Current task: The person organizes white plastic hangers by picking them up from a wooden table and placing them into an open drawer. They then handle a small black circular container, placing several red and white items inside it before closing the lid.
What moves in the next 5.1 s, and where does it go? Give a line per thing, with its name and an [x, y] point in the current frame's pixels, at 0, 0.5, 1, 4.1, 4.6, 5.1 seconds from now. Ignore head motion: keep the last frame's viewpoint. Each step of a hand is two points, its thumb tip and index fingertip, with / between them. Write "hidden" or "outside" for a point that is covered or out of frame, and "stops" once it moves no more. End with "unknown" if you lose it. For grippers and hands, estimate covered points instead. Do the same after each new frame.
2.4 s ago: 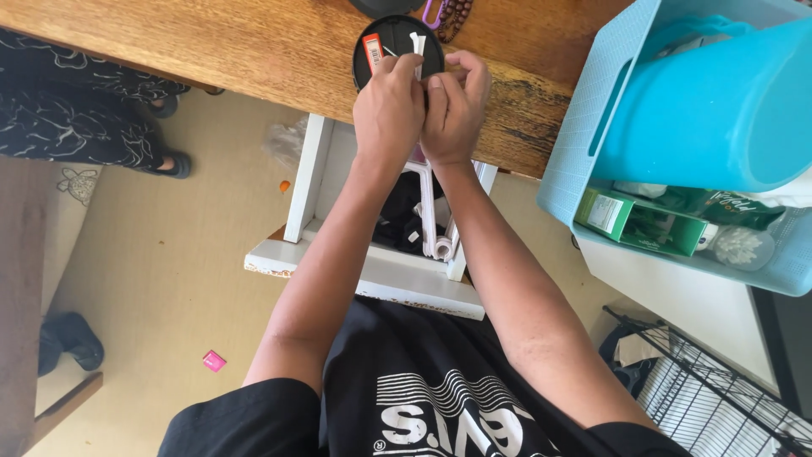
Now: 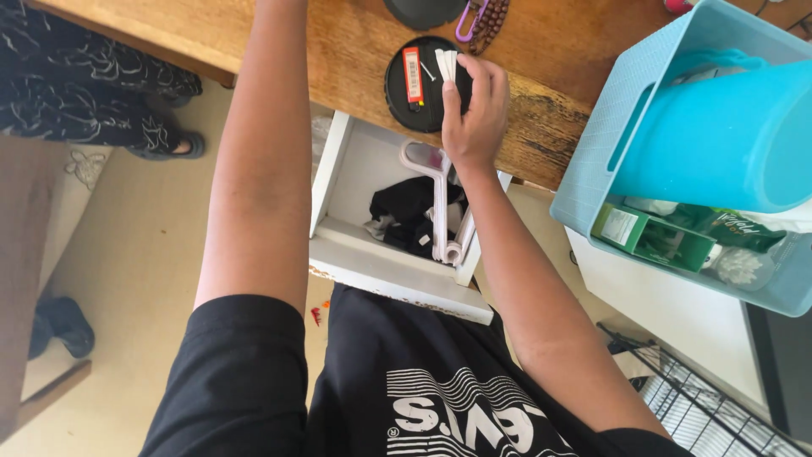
red stick: hidden hidden hidden hidden outside [435, 64]
right hand: [450, 82]/[460, 59] [445, 71]/[457, 52] [445, 77]/[456, 57] [460, 59]/[472, 42] [459, 68]/[468, 51] [458, 81]/[470, 64]

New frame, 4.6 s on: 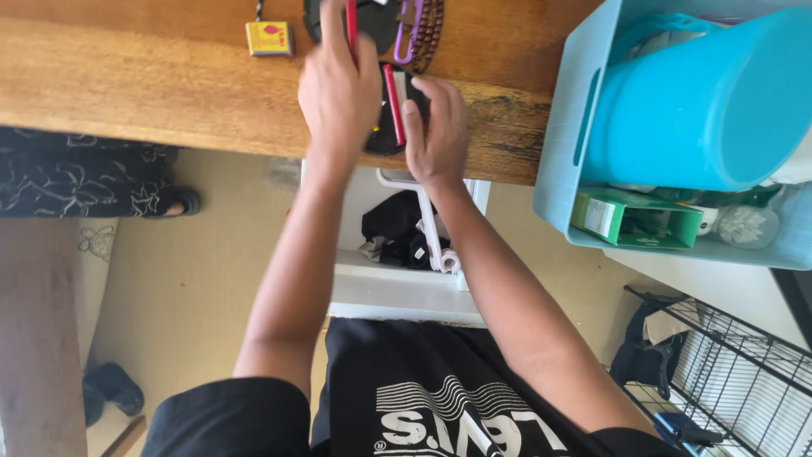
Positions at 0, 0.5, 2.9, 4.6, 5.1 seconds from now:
red stick: [351, 25] [389, 101] [406, 123] stops
purple comb: [409, 23] [409, 23] hidden hidden [242, 1]
lime green comb: outside outside outside hidden [223, 3]
left hand: [364, 31]/[348, 13] [392, 111]/[352, 81] unknown

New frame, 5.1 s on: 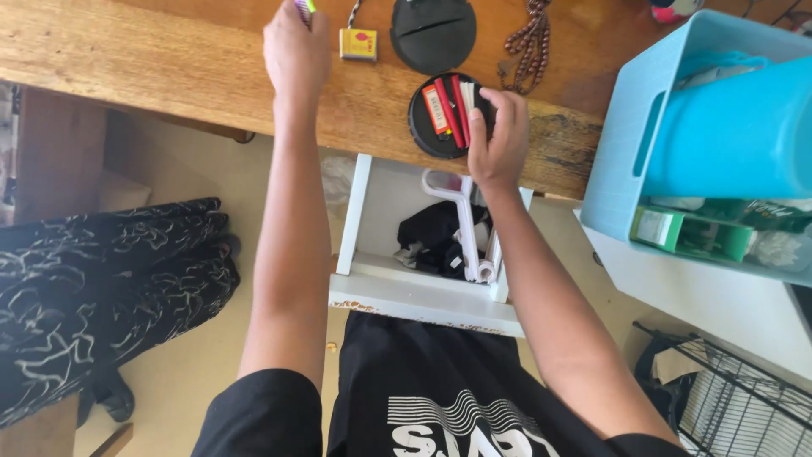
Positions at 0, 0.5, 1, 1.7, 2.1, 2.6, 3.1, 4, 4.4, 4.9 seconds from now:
purple comb: [302, 8] [470, 268] [477, 246] [414, 282] [423, 274] [420, 283] hidden hidden hidden [401, 270]
lime green comb: [311, 5] [512, 219] [486, 250] [437, 276] [422, 284] [422, 285] [422, 274] stops
bunch of white plastic hangers: [467, 225] [467, 225] [467, 225] [467, 225] [467, 225] [467, 225] [467, 225] [484, 221] [481, 228] [490, 220]
left hand: [315, 15]/[303, 27] [470, 251]/[460, 241] [479, 216]/[474, 210] [408, 269]/[403, 263] [402, 258]/[401, 259] [395, 264]/[395, 264] [434, 238]/[421, 236] [477, 212]/[456, 209] [471, 202]/[464, 201] [478, 186]/[459, 179]
right hand: [476, 109]/[484, 92] [518, 204]/[503, 183] [472, 261]/[476, 226] [419, 276]/[416, 266] [429, 275]/[425, 264] [439, 278]/[433, 275] [440, 272]/[439, 255] [490, 252]/[509, 229] [481, 271]/[485, 275] [471, 262]/[484, 235]

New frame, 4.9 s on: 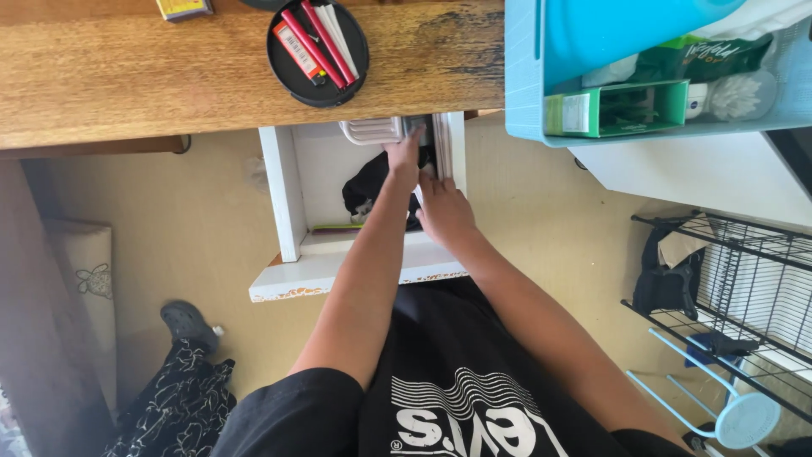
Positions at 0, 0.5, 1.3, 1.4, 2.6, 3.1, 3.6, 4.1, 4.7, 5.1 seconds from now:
bunch of white plastic hangers: [421, 155] [416, 155] [417, 152] [415, 150] [375, 153] stops
yellow matchbox: [184, 6] [184, 6] [184, 6] [184, 6] [184, 6] [184, 6] [184, 6] [184, 6] [274, 33] [302, 49]
left hand: [415, 128]/[396, 127] [401, 132]/[410, 136] [406, 145]/[405, 141] [405, 144]/[406, 136] [384, 161]/[382, 151] [308, 82]/[298, 67] [292, 51]/[285, 27] [240, 18]/outside [314, 39]/[269, 9] [328, 52]/[299, 27]
right hand: [418, 205]/[424, 173] [428, 198]/[428, 162] [429, 198]/[426, 165] [429, 197]/[427, 166] [389, 25]/outside [401, 1]/outside [371, 49]/[389, 53] [381, 29]/[387, 43] [377, 35]/[386, 41] [358, 45]/[374, 8]

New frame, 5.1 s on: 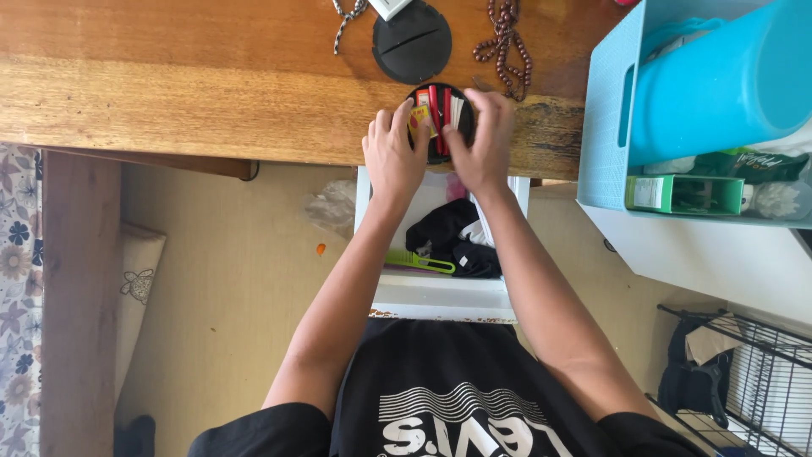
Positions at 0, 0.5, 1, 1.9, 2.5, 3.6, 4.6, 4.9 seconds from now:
red stick: [447, 119] [447, 119] [449, 128] [450, 127] [447, 117] [465, 121] stops
red stick: [436, 119] [436, 119] [443, 127] [444, 124] [441, 117] [456, 117] stops
orange lighter: [424, 104] [424, 104] [432, 115] [436, 111] [429, 107] [442, 110] [452, 120] [448, 117]
yellow matchbox: [420, 121] [418, 130] [413, 117] [417, 119] [410, 117] [427, 119] [440, 141] [437, 136]
left hand: [427, 120]/[408, 98] [426, 150]/[408, 109] [410, 140]/[418, 111] [432, 141]/[435, 111] [427, 148]/[438, 124] [449, 137]/[454, 115] [458, 152]/[448, 104] [460, 148]/[459, 110]
right hand: [453, 119]/[474, 93] [427, 101]/[449, 58] [437, 111]/[450, 85] [442, 139]/[454, 113] [439, 151]/[446, 114] [452, 140]/[461, 135] [471, 136]/[475, 131] [474, 136]/[475, 129]

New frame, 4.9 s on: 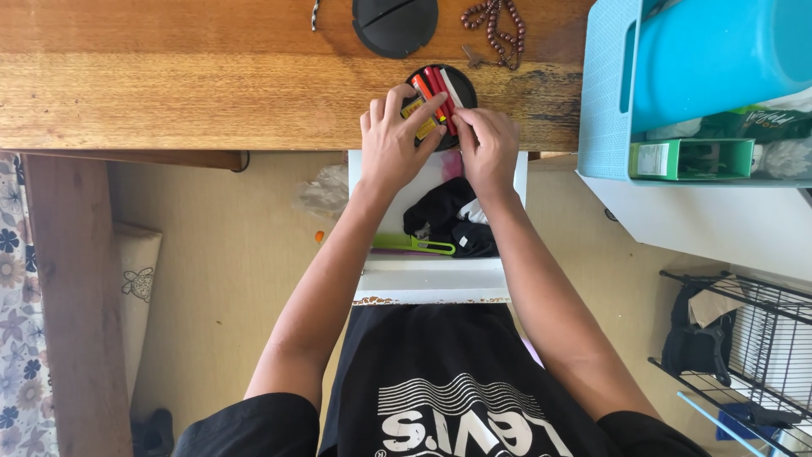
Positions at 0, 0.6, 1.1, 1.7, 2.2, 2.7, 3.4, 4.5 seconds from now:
round black lid: [395, 18] [395, 18] [385, 13] [438, 102] [437, 112] [464, 106] [477, 99] [476, 96]
left hand: [442, 132]/[438, 92] [394, 66]/[365, 35] [360, 28]/[342, 22] [399, 120]/[392, 101] [399, 106]/[395, 85] [394, 103]/[398, 87] [442, 134]/[435, 100] [436, 117]/[418, 75]
right hand: [456, 118]/[457, 111] [441, 35]/[441, 26] [416, 12]/outside [474, 105]/[482, 84] [463, 100]/[469, 76] [499, 95]/[499, 79] [513, 91]/[508, 79] [517, 87]/[511, 74]

